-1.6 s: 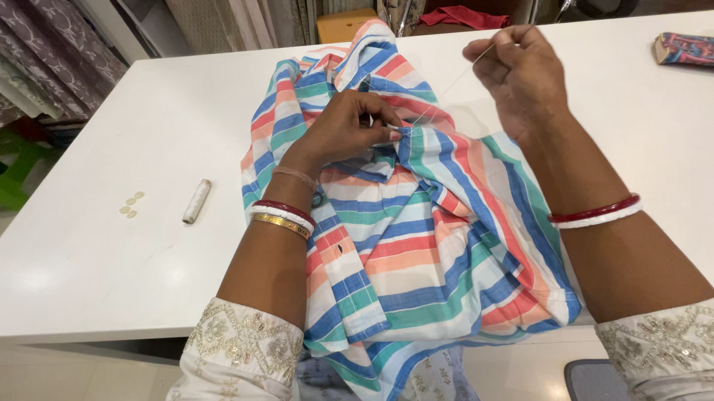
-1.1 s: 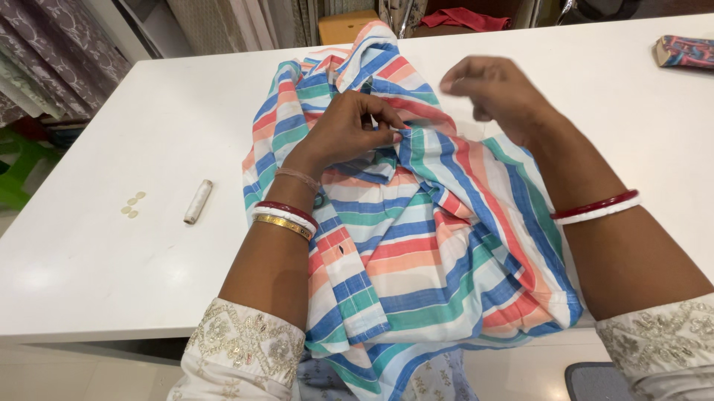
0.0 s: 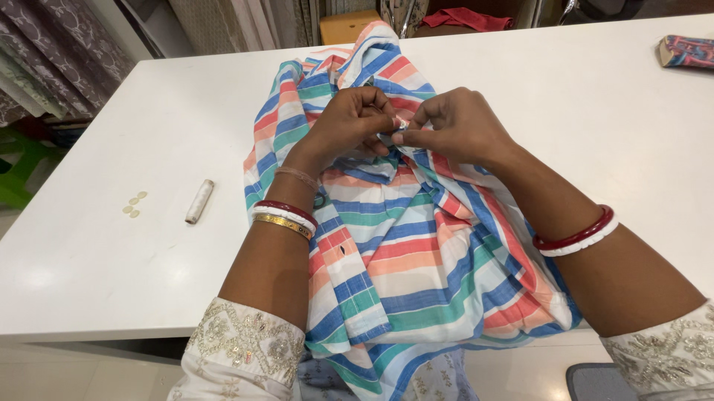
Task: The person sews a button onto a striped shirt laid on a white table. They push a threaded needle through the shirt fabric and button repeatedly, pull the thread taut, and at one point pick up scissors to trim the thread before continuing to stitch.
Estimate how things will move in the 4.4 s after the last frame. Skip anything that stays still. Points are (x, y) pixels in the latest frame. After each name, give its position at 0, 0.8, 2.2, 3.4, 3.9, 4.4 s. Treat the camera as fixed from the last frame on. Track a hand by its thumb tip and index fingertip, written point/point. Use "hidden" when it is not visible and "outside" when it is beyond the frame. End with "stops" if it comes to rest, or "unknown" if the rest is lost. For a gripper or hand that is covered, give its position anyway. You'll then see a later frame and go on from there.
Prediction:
needle with white thread: (399, 130) (426, 108) (504, 64) (398, 138) (396, 141) (393, 142)
small white button: (398, 126) (393, 136) hidden (390, 143) stops
left hand: (396, 118)/(390, 116) (392, 128)/(386, 127) (388, 130)/(389, 136) (386, 161)/(392, 142) (384, 161)/(391, 144) (385, 152)/(390, 141)
right hand: (404, 141)/(420, 136) (433, 106)/(428, 110) (508, 58)/(513, 61) (408, 144)/(403, 133) (407, 143)/(404, 134) (402, 145)/(400, 136)

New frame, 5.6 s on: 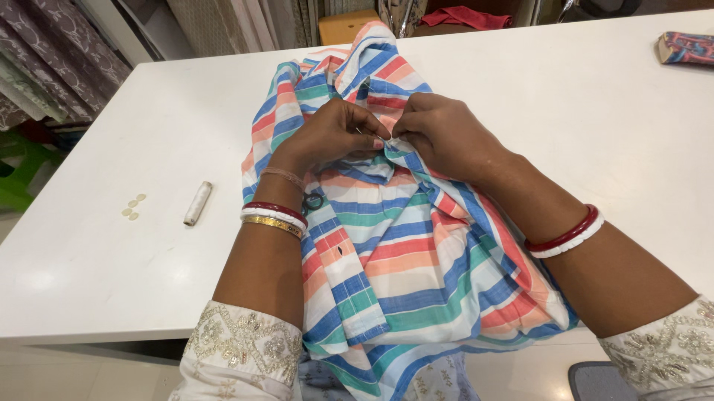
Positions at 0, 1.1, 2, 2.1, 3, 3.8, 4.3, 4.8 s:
needle with white thread: (392, 138) (392, 126) (386, 121) (389, 115) (631, 49) (403, 136) (425, 98) (417, 155)
left hand: (379, 145)/(386, 136) (389, 129)/(391, 129) (390, 127)/(392, 127) (389, 129)/(388, 132) (386, 129)/(387, 133) (390, 143)/(388, 140) stops
right hand: (406, 137)/(399, 132) (406, 133)/(400, 121) (395, 129)/(395, 125) (400, 114)/(400, 111) outside (410, 136)/(402, 131) (432, 99)/(431, 91) (422, 158)/(428, 155)

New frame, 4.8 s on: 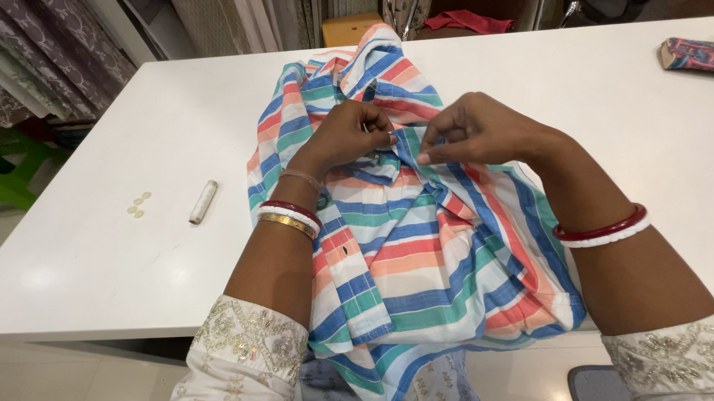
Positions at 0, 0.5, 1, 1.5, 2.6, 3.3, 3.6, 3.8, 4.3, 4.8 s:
needle with white thread: (419, 155) (402, 157) (415, 164) (424, 134) (404, 131) stops
right hand: (425, 158)/(430, 155) (409, 166)/(419, 151) (420, 178)/(423, 163) (429, 141)/(436, 137) (413, 133)/(407, 124) (417, 138)/(413, 131) (420, 142)/(414, 132) stops

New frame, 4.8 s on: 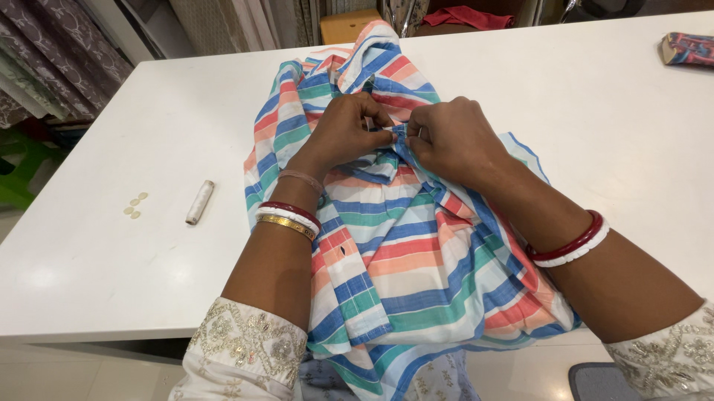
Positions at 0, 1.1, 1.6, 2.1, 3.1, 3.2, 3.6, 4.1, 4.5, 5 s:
needle with white thread: (407, 131) (394, 125) (396, 123) (396, 122) (395, 120) (409, 114) (414, 108) (431, 94) (477, 67) (426, 127)
left hand: (392, 140)/(385, 128) (392, 133)/(387, 123) (394, 134)/(389, 126) (395, 135)/(390, 123) (400, 136)/(394, 126) (403, 136)/(400, 124) (404, 135)/(401, 124) (400, 141)/(404, 134) (405, 135)/(400, 130) (398, 139)/(398, 131)
right hand: (416, 142)/(417, 136) (398, 150)/(405, 135) (397, 156)/(404, 106) (400, 161)/(408, 121) (401, 130)/(413, 125) (410, 116)/(412, 123) (418, 101)/(413, 110) (431, 87)/(428, 95) (475, 69)/(476, 64) (430, 136)/(444, 135)

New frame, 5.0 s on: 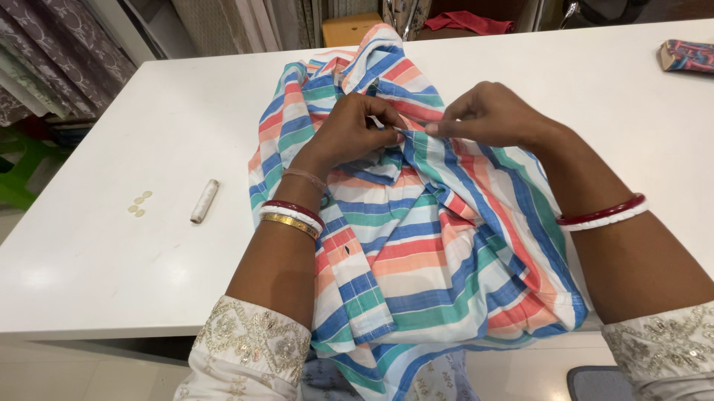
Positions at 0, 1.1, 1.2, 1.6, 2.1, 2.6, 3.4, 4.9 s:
needle with white thread: (427, 127) (412, 140) (411, 139) (429, 122) (492, 49) (455, 84) (404, 131) (417, 112)
right hand: (431, 136)/(445, 136) (417, 149)/(421, 135) (418, 151)/(419, 134) (438, 122)/(441, 116) (494, 47)/(496, 73) (513, 52)/(535, 32) (414, 134)/(415, 129) (434, 104)/(422, 110)

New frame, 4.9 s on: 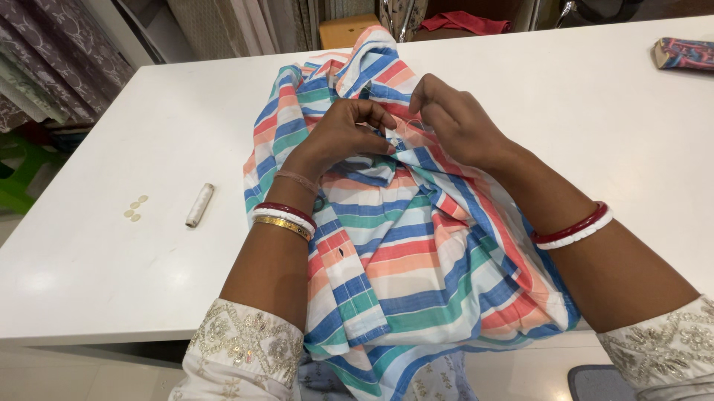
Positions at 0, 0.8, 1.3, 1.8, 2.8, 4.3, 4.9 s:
needle with white thread: (414, 113) (399, 132) (397, 137) (396, 135) (394, 133) (392, 126) (401, 103)
left hand: (391, 151)/(391, 130) (387, 150)/(392, 128) (387, 151)/(391, 129) (389, 150)/(392, 130) (386, 131)/(392, 124) (392, 132)/(387, 124) (396, 137)/(393, 131)
right hand: (431, 104)/(419, 111) (406, 133)/(404, 122) (410, 142)/(405, 135) (406, 139)/(404, 136) (403, 138)/(401, 134) (404, 140)/(402, 128) (410, 96)/(408, 91)

